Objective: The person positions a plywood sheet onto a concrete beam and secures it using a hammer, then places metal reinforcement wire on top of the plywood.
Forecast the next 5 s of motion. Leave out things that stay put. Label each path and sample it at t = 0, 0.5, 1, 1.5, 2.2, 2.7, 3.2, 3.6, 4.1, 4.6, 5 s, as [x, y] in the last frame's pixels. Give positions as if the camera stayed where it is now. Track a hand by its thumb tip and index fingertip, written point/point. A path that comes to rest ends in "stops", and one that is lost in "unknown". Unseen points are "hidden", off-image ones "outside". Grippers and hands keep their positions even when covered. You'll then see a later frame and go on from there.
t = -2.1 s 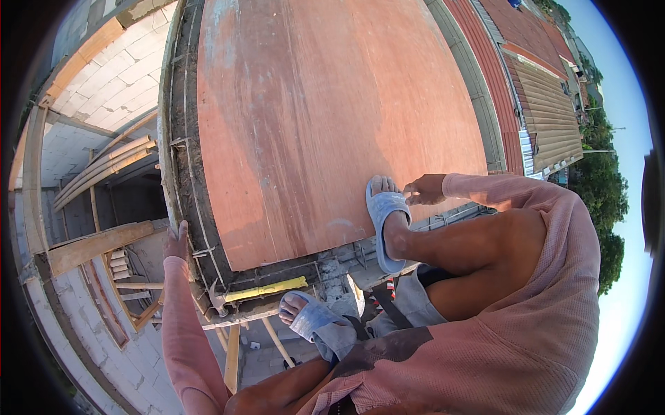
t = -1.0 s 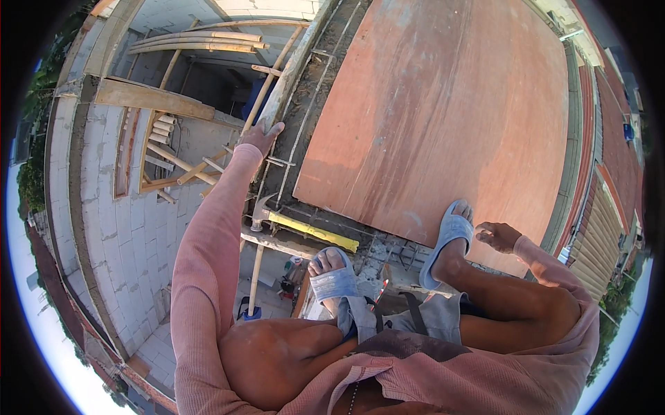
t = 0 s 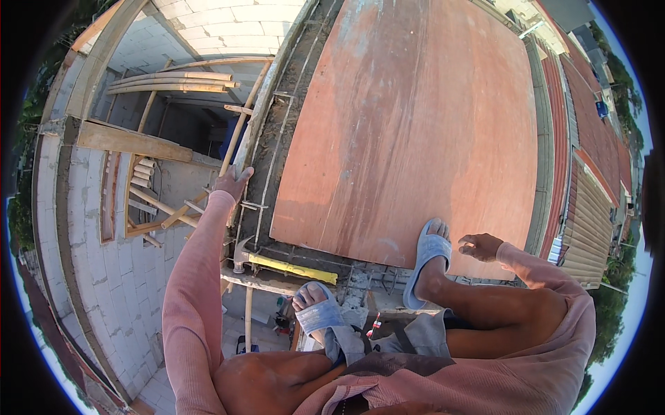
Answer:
left hand: [252, 169]/[234, 167] [250, 170]/[230, 167] [252, 169]/[231, 166] [252, 169]/[235, 168] [255, 166]/[239, 168] [256, 163]/[245, 169] [255, 162]/[242, 166] [255, 162]/[243, 167] [256, 162]/[244, 168] [259, 158]/[252, 163] [261, 154]/[256, 156]
right hand: [459, 251]/[461, 243] [458, 252]/[459, 245] [457, 250]/[458, 243] [457, 252]/[458, 244] [438, 214]/[436, 202] [351, 175]/[353, 151] unknown

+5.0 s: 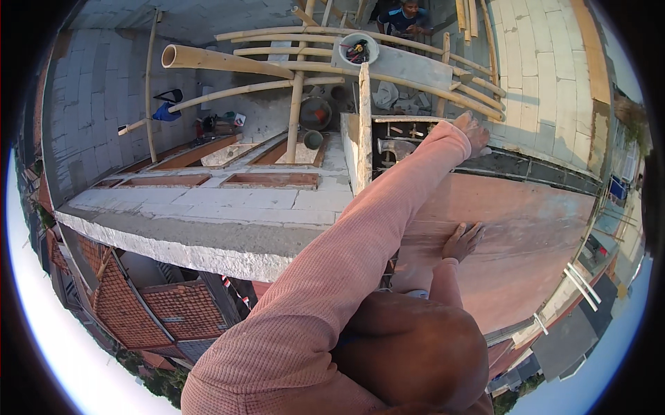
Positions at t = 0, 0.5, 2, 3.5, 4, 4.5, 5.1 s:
ladder-shaped metal reinforcement wire: hidden hidden hidden [416, 41] [442, 22] [544, 33] [552, 245]
metal reinforcement wire with broken crossbars: hidden hidden hidden [415, 41] [443, 23] [565, 38] [566, 272]
left hand: [489, 154]/[479, 139] [498, 145]/[487, 128] [398, 16]/[393, 26] [408, 39]/[400, 44] outside/[436, 4] unknown
right hand: [464, 225]/[483, 223] [495, 176]/[508, 170] [489, 129]/[488, 129] [490, 128]/[487, 132] [485, 128]/[485, 129] [532, 91]/[495, 69] [580, 271]/[576, 259]

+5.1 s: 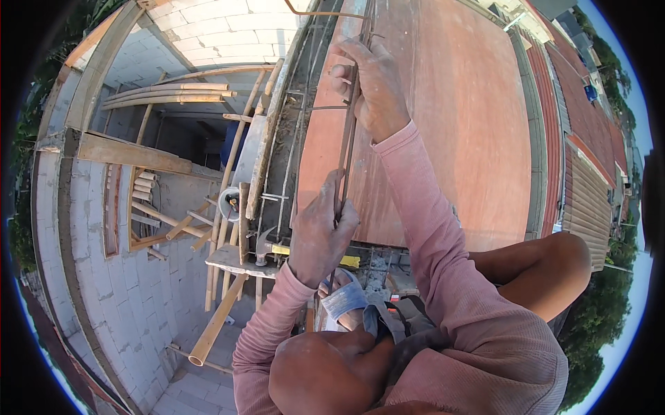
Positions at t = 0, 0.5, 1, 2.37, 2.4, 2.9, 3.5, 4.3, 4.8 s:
ladder-shaped metal reinforcement wire: [351, 73] [406, 64] [407, 84] [384, 57] [384, 55] [378, 55] [394, 62] [394, 62] [408, 68]
metal reinforcement wire with broken crossbars: [356, 67] [428, 68] [433, 99] [442, 119] [441, 118] [436, 120] [429, 163] [411, 76] [376, 35]
left hand: [345, 207]/[334, 169] [412, 191]/[402, 172] [376, 178]/[367, 171] [321, 141]/[317, 139] [319, 142]/[315, 139] [315, 136]/[312, 142] [255, 188]/[254, 185] [311, 155]/[307, 157] [309, 128]/[312, 141]
right hand: [354, 37]/[349, 40] [418, 104]/[413, 105] [440, 122]/[435, 126] [441, 161]/[450, 161] [440, 161]/[448, 161] [443, 148]/[446, 147] [393, 185]/[391, 188] [376, 138]/[385, 137] [417, 149]/[411, 160]

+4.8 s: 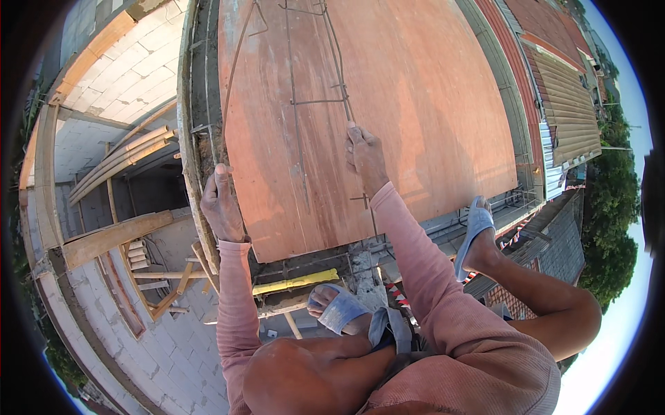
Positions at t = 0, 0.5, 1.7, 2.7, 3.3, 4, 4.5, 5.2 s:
ladder-shaped metal reinforcement wire: [310, 36] [380, 32] [431, 58] [443, 53] [433, 58] [400, 49] [355, 75] [354, 100]
metal reinforcement wire with broken crossbars: [249, 21] [237, 12] [361, 51] [374, 51] [359, 45] [308, 21] [180, 91] [126, 195]
left hand: [221, 164]/[235, 171] [218, 152]/[234, 159] [354, 161]/[340, 165] [377, 156]/[356, 140] [361, 141]/[352, 146] [304, 91]/[312, 104] [218, 252]/[231, 261] [396, 380]/[409, 348]
right hand: [358, 123]/[355, 138] [387, 131]/[380, 147] [443, 162]/[430, 167] [463, 149]/[454, 151] [434, 163]/[428, 167] [374, 149]/[370, 158] [365, 114]/[354, 100] [369, 97]/[364, 87]

